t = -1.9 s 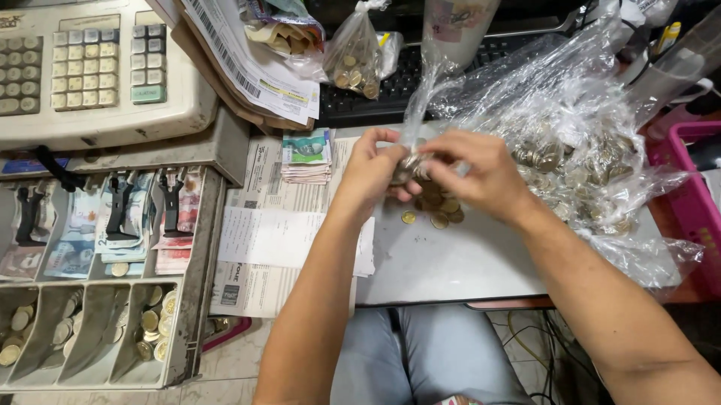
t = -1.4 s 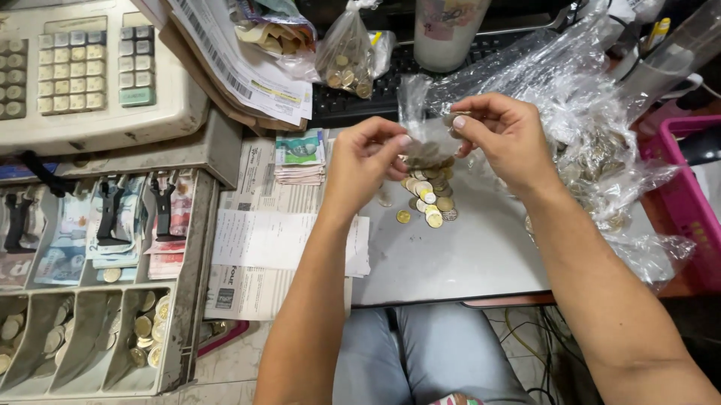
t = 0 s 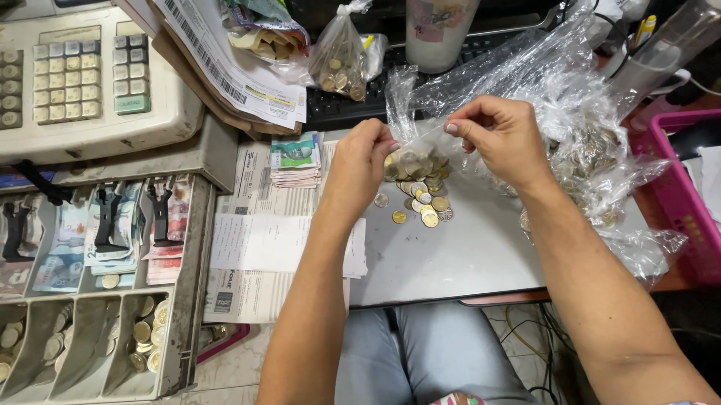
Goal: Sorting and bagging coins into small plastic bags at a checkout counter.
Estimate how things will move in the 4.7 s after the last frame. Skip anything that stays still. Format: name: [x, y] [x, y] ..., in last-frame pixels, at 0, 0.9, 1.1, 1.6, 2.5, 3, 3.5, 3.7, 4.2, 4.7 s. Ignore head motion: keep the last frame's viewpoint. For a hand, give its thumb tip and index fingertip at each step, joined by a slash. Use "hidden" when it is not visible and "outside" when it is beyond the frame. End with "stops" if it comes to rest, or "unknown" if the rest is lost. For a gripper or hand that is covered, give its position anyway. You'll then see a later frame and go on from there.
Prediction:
clear plastic coin bag: [415, 146] [414, 146] [415, 138] [453, 92] [490, 47] [505, 43] stops
small knotted plastic bag of coins: hidden hidden hidden hidden hidden [534, 120] [537, 111] [551, 95] [537, 75] [459, 186]
left hand: [401, 144]/[389, 147] [428, 159]/[404, 125] [429, 165]/[418, 135] [418, 149]/[419, 140] [408, 150]/[404, 137] [408, 150]/[406, 136] [409, 148]/[406, 136] [409, 148]/[406, 137] [409, 147]/[405, 137] [428, 163]/[428, 149]
right hand: [446, 124]/[450, 120] [420, 124]/[415, 126] [419, 83]/[420, 85] unknown

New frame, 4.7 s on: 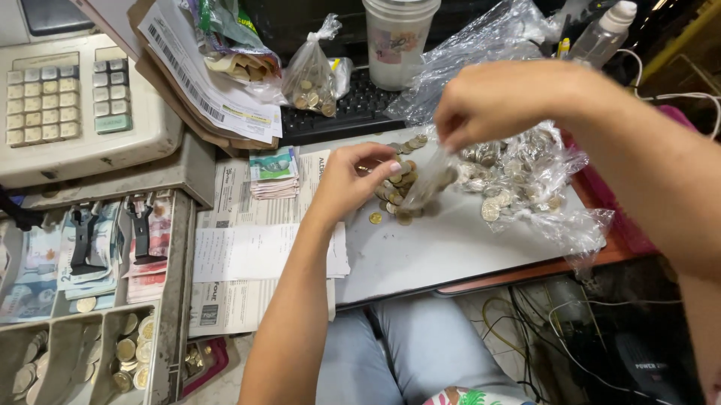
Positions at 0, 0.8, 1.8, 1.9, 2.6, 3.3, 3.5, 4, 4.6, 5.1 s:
small knotted plastic bag of coins: [427, 185] [384, 202] [380, 202] stops
left hand: [398, 167]/[397, 156] [388, 162]/[385, 153] [372, 163]/[373, 163] [371, 162]/[372, 163] [373, 156]/[378, 163] [372, 151]/[375, 161] [366, 152]/[374, 160] [370, 153]/[381, 159] [376, 161]/[386, 164] [380, 165]/[382, 164]
right hand: [447, 150]/[452, 151] [376, 150]/[375, 138] [379, 156]/[373, 149] [377, 159]/[370, 154] [375, 156]/[372, 152] [379, 156]/[378, 154] [373, 157]/[375, 155] [375, 158]/[378, 155] [382, 162]/[384, 154] [381, 154]/[379, 150]

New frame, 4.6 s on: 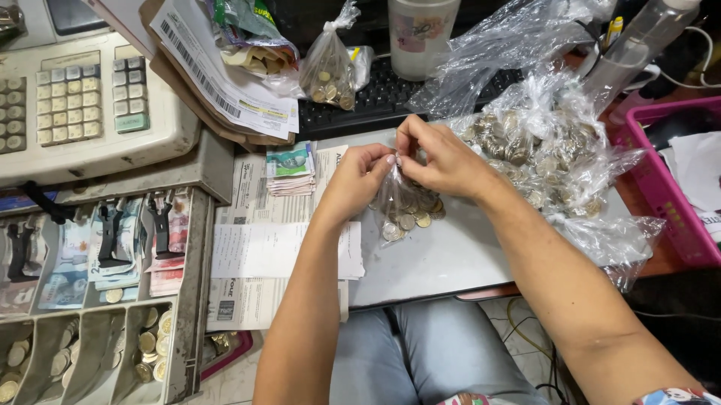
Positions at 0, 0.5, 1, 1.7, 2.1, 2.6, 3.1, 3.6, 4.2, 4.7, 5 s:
left hand: [395, 159]/[405, 161] [398, 163]/[401, 162] [399, 161]/[403, 159] [402, 158]/[402, 155] [394, 154]/[396, 151] [390, 154]/[393, 148] [391, 160]/[396, 159] [385, 153]/[392, 153] [395, 152]/[406, 149] [387, 152]/[394, 149] [396, 152]/[398, 150]

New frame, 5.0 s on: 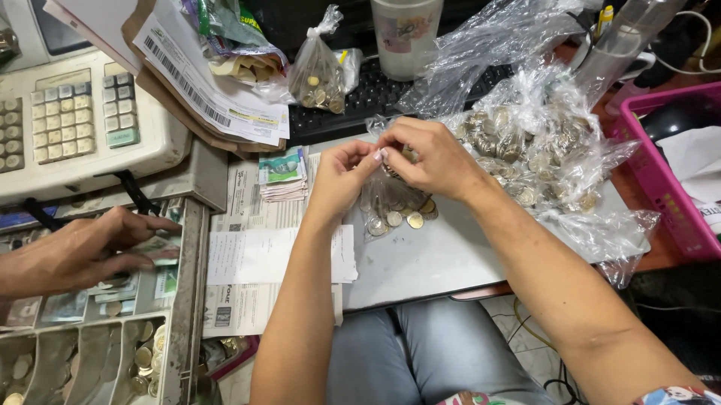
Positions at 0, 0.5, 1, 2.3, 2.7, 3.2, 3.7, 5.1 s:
small knotted plastic bag of coins: [384, 198] [384, 197] [386, 198] [383, 206] [383, 209] [382, 210] [373, 175] [387, 181]
left hand: [385, 154]/[387, 152] [380, 151]/[380, 153] [386, 157]/[384, 153] [376, 159]/[380, 157] [374, 162]/[378, 163] [373, 162]/[378, 163] [354, 143]/[354, 140] [396, 158]/[389, 149]

